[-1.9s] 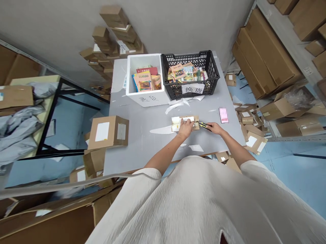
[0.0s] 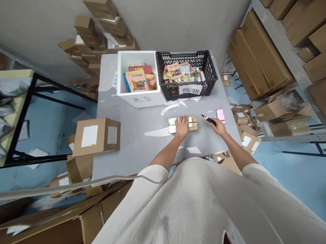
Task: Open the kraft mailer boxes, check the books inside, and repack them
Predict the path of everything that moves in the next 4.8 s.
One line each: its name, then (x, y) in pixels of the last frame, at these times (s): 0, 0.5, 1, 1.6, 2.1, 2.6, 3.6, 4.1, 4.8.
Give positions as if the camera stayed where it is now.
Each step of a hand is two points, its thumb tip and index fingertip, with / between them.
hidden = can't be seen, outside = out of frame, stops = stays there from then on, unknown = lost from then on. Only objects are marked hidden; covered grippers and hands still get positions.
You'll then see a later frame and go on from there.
small kraft mailer box: (183, 124) (182, 124) (183, 121) (195, 111) (202, 113) (186, 124) (175, 129) stops
black and yellow utility knife: (209, 120) (195, 117) (192, 117) (203, 115) (212, 114) (207, 118) (196, 127) (194, 128) (198, 128)
left hand: (187, 124)/(188, 116) (184, 131)/(183, 124) (185, 132)/(185, 124) (198, 125)/(196, 116) (202, 128)/(204, 117) (179, 138)/(188, 125) (182, 135)/(185, 129) (182, 136)/(185, 129) (181, 127)/(184, 122)
right hand: (209, 123)/(209, 119) (196, 120)/(195, 117) (194, 120)/(193, 118) (202, 118)/(203, 118) (210, 116)/(210, 117) unknown

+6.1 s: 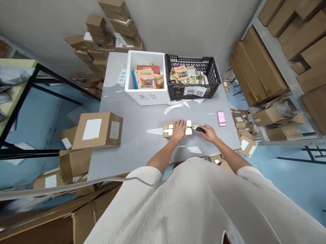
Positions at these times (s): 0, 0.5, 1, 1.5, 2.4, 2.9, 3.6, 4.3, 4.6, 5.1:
black and yellow utility knife: (199, 129) (206, 125) (207, 127) (206, 125) (206, 129) stops
left hand: (185, 129)/(187, 121) (185, 130)/(186, 121) (177, 139)/(178, 131) (172, 136)/(173, 129) (170, 135)/(168, 125) (171, 143)/(174, 136) (169, 141)/(164, 130) (172, 139)/(171, 122) stops
right hand: (201, 132)/(198, 127) (208, 130)/(207, 126) (207, 132)/(209, 129) (201, 128)/(201, 125) (189, 121)/(188, 118) (189, 127)/(188, 119) (184, 131)/(185, 120) (196, 129)/(197, 117) (198, 129)/(197, 120) (180, 129)/(178, 129)

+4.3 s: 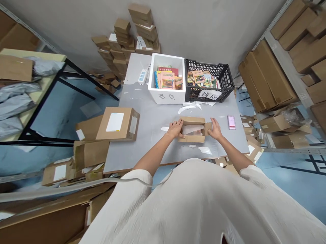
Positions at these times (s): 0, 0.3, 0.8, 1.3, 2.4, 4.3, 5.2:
translucent plastic bag: (193, 129) (193, 129) (187, 130) (188, 131) (187, 132) hidden (214, 127)
left hand: (185, 138)/(185, 122) (185, 138)/(185, 121) (185, 139)/(185, 121) (185, 140)/(185, 121) (186, 140)/(185, 122) (182, 138)/(187, 128) (185, 136)/(186, 137)
right hand: (208, 130)/(209, 118) (209, 130)/(209, 121) (193, 128)/(191, 129) (189, 134)/(187, 134) (190, 134)/(187, 135) unknown

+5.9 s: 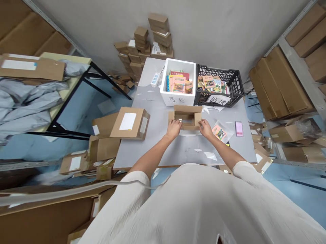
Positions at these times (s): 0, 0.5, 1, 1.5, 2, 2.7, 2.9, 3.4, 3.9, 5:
small kraft mailer box: (187, 118) (179, 114) stops
translucent plastic bag: (222, 131) (222, 131) (219, 132) (220, 136) (217, 135) (216, 133) (216, 134) (201, 141) (202, 140) (205, 133)
small pink picture book: (220, 132) (220, 132) (218, 130) (219, 131) (217, 131) (216, 132) (215, 131) (213, 131) stops
left hand: (180, 126)/(182, 127) (174, 123)/(177, 122) (191, 126)/(195, 125) (212, 139)/(214, 135) (215, 145)/(214, 141) (212, 142)/(213, 141) (210, 141)/(211, 140) (189, 140)/(189, 138) (200, 139)/(200, 138) (202, 135)/(205, 131)
right hand: (200, 127)/(197, 123) (193, 125)/(191, 118) (214, 127)/(212, 123) (228, 133)/(226, 131) (223, 133)/(221, 132) (220, 133)/(220, 131) (220, 132)/(219, 132) (216, 133)/(216, 133) (206, 142)/(205, 138) (206, 133)/(205, 134)

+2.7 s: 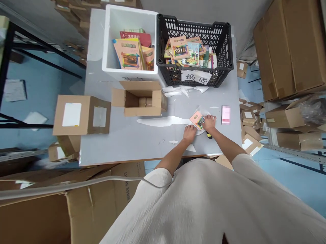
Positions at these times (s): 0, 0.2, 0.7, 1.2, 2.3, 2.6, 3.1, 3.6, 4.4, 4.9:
translucent plastic bag: (199, 122) (198, 123) (178, 132) (179, 131) (175, 127) (165, 110) (136, 96) (144, 101) (140, 98) (140, 98)
small pink picture book: (198, 121) (196, 121) (192, 121) stops
left hand: (193, 133)/(196, 130) (191, 132)/(194, 130) (164, 131)/(166, 129) (177, 130)/(178, 129) (175, 129)/(178, 124) (162, 112)/(164, 110) (144, 109)/(144, 99) (148, 111)/(148, 101) (178, 129)/(186, 123) (185, 135)/(190, 127)
right hand: (203, 122)/(204, 119) (203, 121)/(203, 120) (199, 121)/(199, 122) (186, 133)/(185, 128) (179, 126)/(180, 126) (172, 110)/(172, 109) (147, 106)/(145, 98) (156, 109)/(155, 100) (194, 129)/(193, 125) (194, 130)/(192, 126)

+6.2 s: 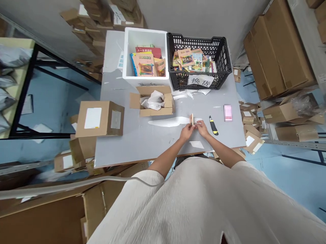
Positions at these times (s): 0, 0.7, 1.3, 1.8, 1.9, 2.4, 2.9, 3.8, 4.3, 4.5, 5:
small pink picture book: (192, 121) (190, 120) (189, 116) (190, 113) (190, 110) (169, 98) (158, 86) (140, 64) stops
left hand: (193, 127)/(193, 127) (185, 124)/(187, 124) (188, 116)/(188, 119) (185, 115)/(186, 115) (184, 116)/(185, 114) (169, 109)/(168, 104) (161, 94)/(162, 88) (148, 102)/(148, 96) (148, 113)/(147, 104) (151, 120)/(152, 108) (147, 110)/(141, 104)
right hand: (195, 124)/(196, 123) (195, 124)/(198, 125) (192, 123)/(191, 120) (195, 118)/(196, 118) (193, 115)/(195, 115) (178, 102)/(180, 104) unknown

